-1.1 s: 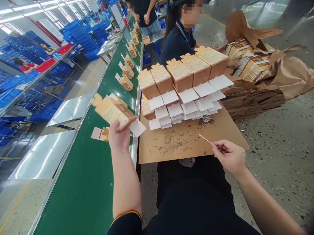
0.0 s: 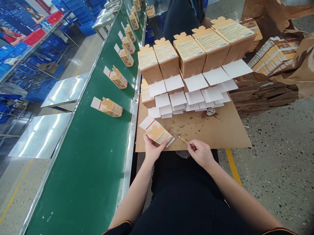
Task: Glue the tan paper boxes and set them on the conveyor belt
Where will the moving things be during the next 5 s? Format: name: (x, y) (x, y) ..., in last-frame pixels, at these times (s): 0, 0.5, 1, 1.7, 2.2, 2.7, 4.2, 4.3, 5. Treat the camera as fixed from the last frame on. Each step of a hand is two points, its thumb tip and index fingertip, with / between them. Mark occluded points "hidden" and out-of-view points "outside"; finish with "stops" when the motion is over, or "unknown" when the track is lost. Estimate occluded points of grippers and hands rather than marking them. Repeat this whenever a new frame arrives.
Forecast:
tan paper box: (157, 133) (161, 136) (108, 134) (113, 92) stops
tan paper box: (147, 93) (147, 93) (147, 93) (146, 94) (144, 132) (151, 130) (109, 138) (105, 139) (104, 127)
thin wooden glue stick: (184, 140) (189, 142) (193, 138) (207, 129) (216, 113) (182, 142) (193, 139) (193, 137) (200, 129)
left hand: (167, 141)/(153, 133) (165, 142)/(151, 136) (118, 138)/(95, 143) (147, 93)/(148, 96) (148, 137)/(145, 127) (158, 135)/(151, 130) (126, 136)/(111, 137) (118, 137)/(103, 139) (149, 96)/(148, 100)
right hand: (189, 144)/(188, 149) (194, 146)/(194, 150) (197, 142)/(198, 147) (211, 132)/(212, 136) (211, 112)/(219, 117) (189, 143)/(189, 147) (198, 142)/(197, 146) (198, 140)/(197, 144) (205, 133)/(205, 136)

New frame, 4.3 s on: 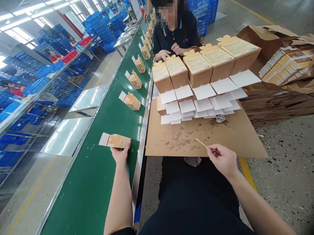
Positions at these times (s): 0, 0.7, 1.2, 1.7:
tan paper box: (119, 141) (121, 130) stops
tan paper box: (161, 106) (160, 105) (153, 126) (161, 132)
thin wooden glue stick: (202, 144) (209, 136) (227, 120) (220, 123)
left hand: (129, 140)/(116, 142) (159, 104)/(158, 107) (155, 131)/(154, 126) (170, 140)/(161, 132)
right hand: (207, 147)/(207, 152) (215, 140)/(214, 143) (227, 121)/(234, 128) (222, 127)/(224, 131)

